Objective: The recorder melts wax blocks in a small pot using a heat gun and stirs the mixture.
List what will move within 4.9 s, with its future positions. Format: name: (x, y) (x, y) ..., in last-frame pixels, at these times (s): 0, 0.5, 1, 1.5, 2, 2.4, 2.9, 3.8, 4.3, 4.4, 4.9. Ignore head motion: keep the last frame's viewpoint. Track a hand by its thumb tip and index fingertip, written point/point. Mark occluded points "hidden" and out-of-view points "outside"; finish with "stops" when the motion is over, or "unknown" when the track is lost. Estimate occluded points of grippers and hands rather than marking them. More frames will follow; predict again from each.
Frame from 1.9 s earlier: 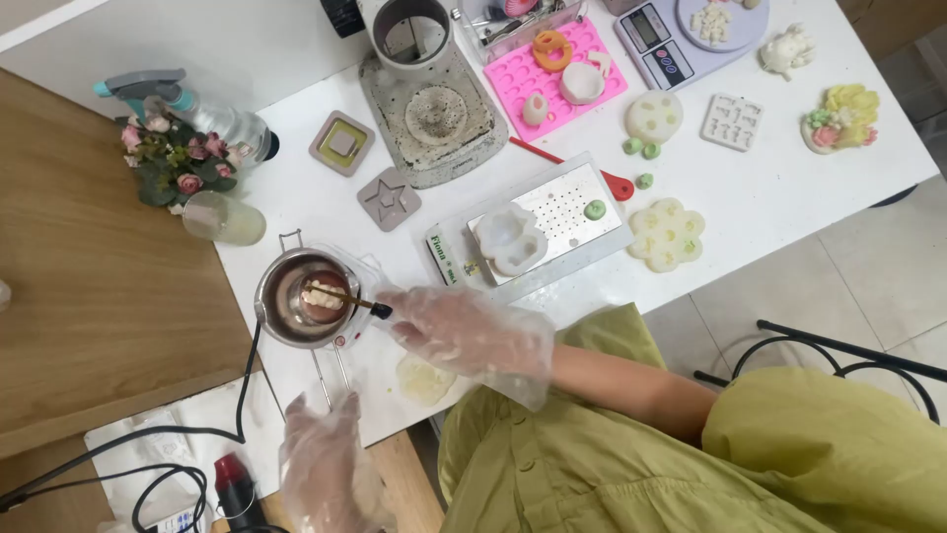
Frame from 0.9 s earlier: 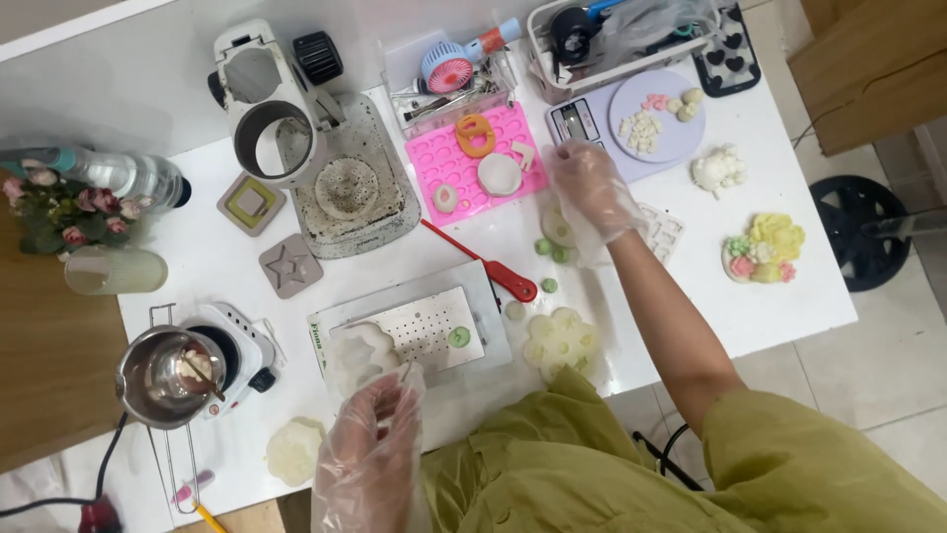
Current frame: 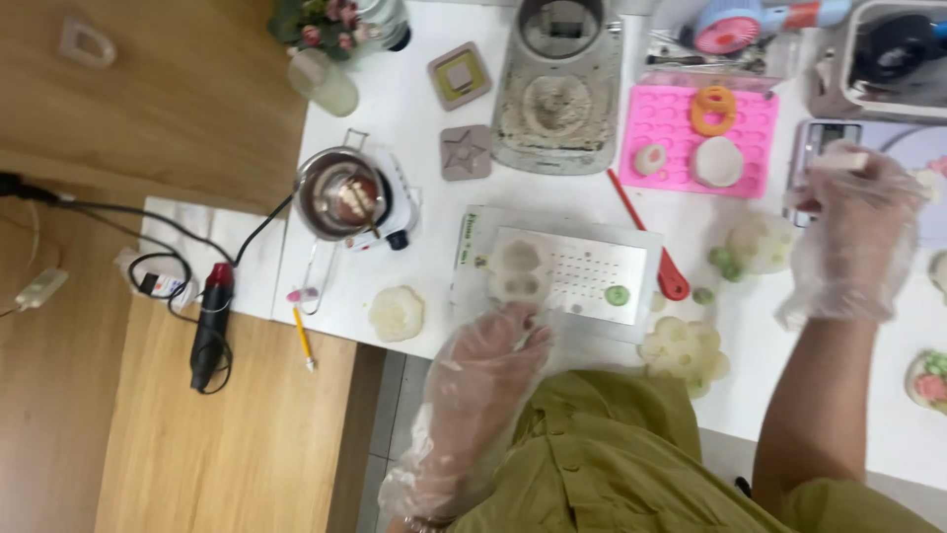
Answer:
gold stirring spoon: (365, 212) (365, 212) (365, 212) (547, 239) (542, 259) (525, 273) (527, 270) (545, 268) (549, 266) (548, 271) (563, 249)
angular white wax piece: (843, 160) (616, 254) (498, 278) stops
left hand: (544, 337)/(537, 324) (533, 309)/(536, 299) (519, 311)/(493, 273) (524, 300)/(540, 288) (539, 288)/(528, 283) (530, 300)/(539, 287) (521, 299)/(530, 288) (514, 303)/(528, 284) (516, 303)/(534, 286) (513, 302)/(532, 280) (509, 308)/(533, 273)
right hand: (815, 176)/(829, 155) (617, 229)/(614, 186) (579, 195)/(600, 196) (594, 228)/(617, 247) (599, 241)/(612, 253) (623, 237)/(618, 242) (592, 242)/(589, 255) (588, 252)/(591, 261) (596, 243)/(596, 237) (585, 246)/(582, 235) (608, 226)/(609, 239)

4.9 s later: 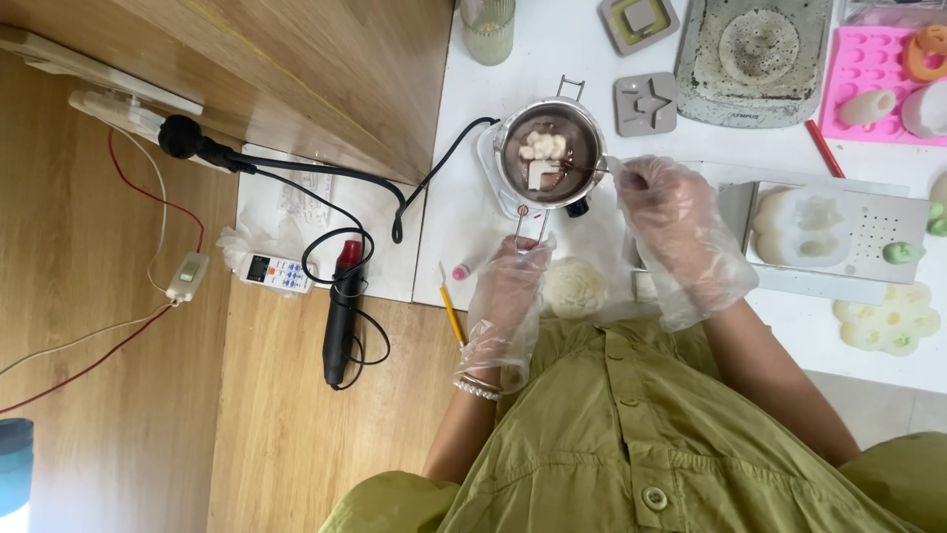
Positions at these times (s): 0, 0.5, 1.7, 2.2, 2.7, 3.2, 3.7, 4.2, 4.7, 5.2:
gold stirring spoon: (583, 167) (578, 165) (579, 178) (582, 181) (582, 174) (592, 137) (572, 183) (588, 143) (581, 166) (574, 167)
left hand: (521, 274)/(543, 237) (543, 254)/(531, 252) (526, 270)/(545, 248) (529, 269)/(549, 247) (526, 271)/(545, 239) (538, 261)/(535, 243) (520, 271)/(542, 238) stops
right hand: (619, 178)/(620, 191) (608, 164)/(610, 176) (615, 178)/(615, 177) (611, 185)/(612, 184) (615, 185)/(618, 199) (623, 151)/(621, 160) (587, 192)/(604, 198) (617, 156)/(625, 164) (606, 174)/(613, 193) (608, 179)/(611, 187)

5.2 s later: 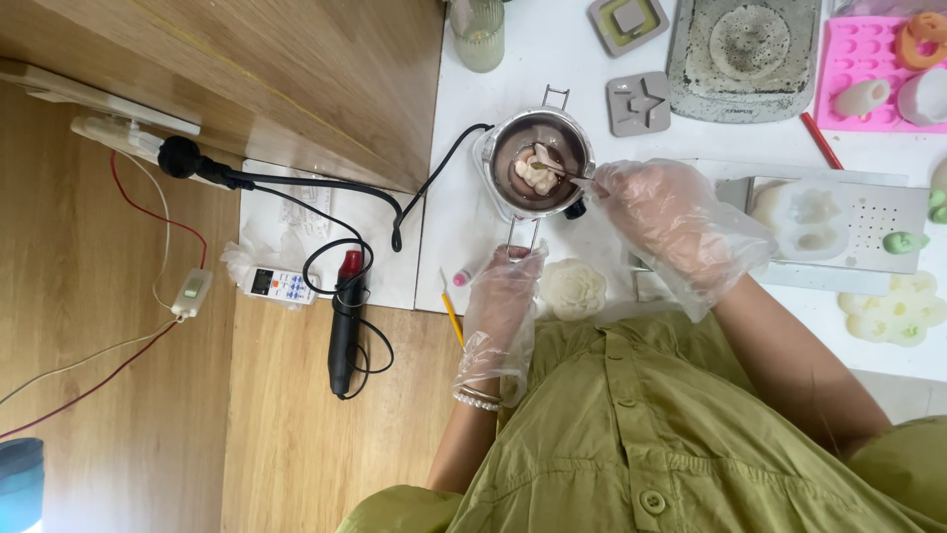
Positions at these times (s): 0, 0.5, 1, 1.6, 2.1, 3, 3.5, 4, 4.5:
gold stirring spoon: (565, 173) (589, 167) (565, 162) (553, 183) (550, 204) (559, 200) (560, 191) (565, 186) (560, 176)
left hand: (520, 279)/(538, 248) (522, 280)/(541, 243) (521, 277)/(541, 251) (523, 281)/(532, 263) (532, 279)/(541, 267) (541, 267)/(539, 260) (535, 271)/(535, 253) (542, 266)/(535, 263) (539, 268)/(537, 262)
right hand: (598, 184)/(602, 191) (612, 181)/(620, 190) (593, 187)/(596, 200) (585, 232)/(591, 231) (579, 264)/(575, 262) (597, 249)/(590, 241) (591, 242)/(583, 231) (589, 236)/(593, 237) (588, 232)/(586, 227)

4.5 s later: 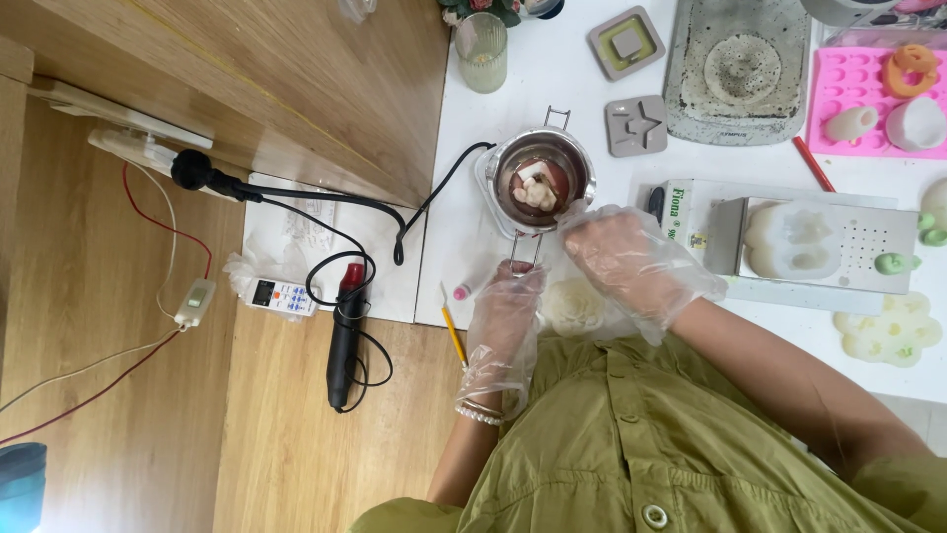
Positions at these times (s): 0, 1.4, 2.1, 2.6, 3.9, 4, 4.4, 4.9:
gold stirring spoon: (559, 194) (560, 184) (548, 222) (571, 190) (557, 225) (557, 228) (555, 228) (566, 209)
left hand: (538, 283)/(536, 277) (533, 296)/(537, 277) (516, 302)/(534, 273) (529, 304)/(551, 269) (517, 302)/(537, 267) (521, 312)/(548, 266) (530, 300)/(551, 269) (538, 282)/(530, 276)
right hand: (586, 249)/(585, 244) (598, 195)/(605, 210) (599, 252)/(599, 245) (609, 207)/(619, 217) (588, 219)/(599, 233) (584, 228)/(592, 233) (585, 218)/(587, 228) (609, 213)/(608, 221)

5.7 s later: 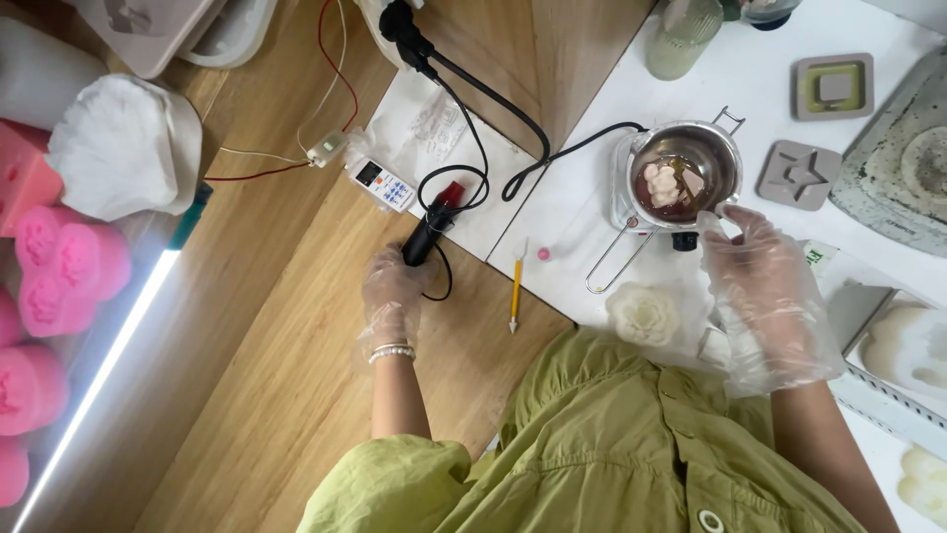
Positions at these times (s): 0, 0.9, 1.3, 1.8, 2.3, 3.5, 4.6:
black heat gun with red nozzle: (432, 225) (455, 260) (732, 216) (785, 211) (623, 229) (609, 203) (616, 186)
gold stirring spoon: (692, 197) (786, 186) (786, 186) (786, 186) (786, 186) (728, 201) (727, 221)
left hand: (435, 262)/(403, 245) (491, 333)/(438, 279) (669, 304)/(622, 223) (673, 286)/(644, 265) (551, 280)/(569, 288) (604, 214)/(575, 246) (621, 186)/(613, 215)
right hand: (703, 232)/(725, 215) (603, 348)/(579, 318) (639, 248)/(615, 240) (792, 239)/(717, 209) (650, 234)/(591, 235) (702, 221)/(697, 262) (729, 250)/(743, 268)

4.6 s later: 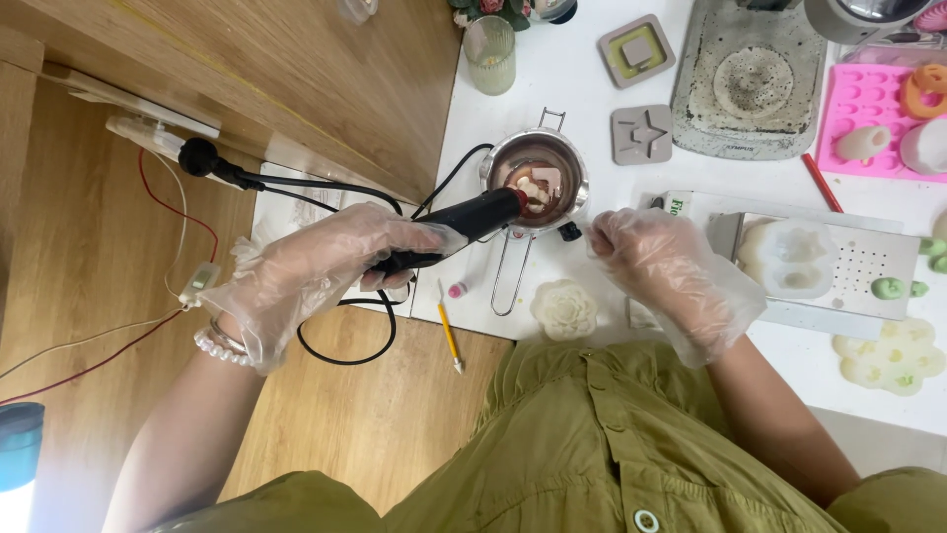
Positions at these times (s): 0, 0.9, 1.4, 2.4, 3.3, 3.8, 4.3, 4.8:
left hand: (437, 237)/(453, 258) (432, 224)/(444, 247) (435, 227)/(445, 244) (432, 224)/(440, 234) (434, 227)/(435, 248) (422, 218)/(432, 228) (418, 220)/(429, 232) (418, 217)/(429, 235)
right hand: (602, 225)/(621, 236) (620, 214)/(609, 214) (622, 218)/(604, 220) (604, 218)/(594, 212) (609, 216)/(593, 219) stops

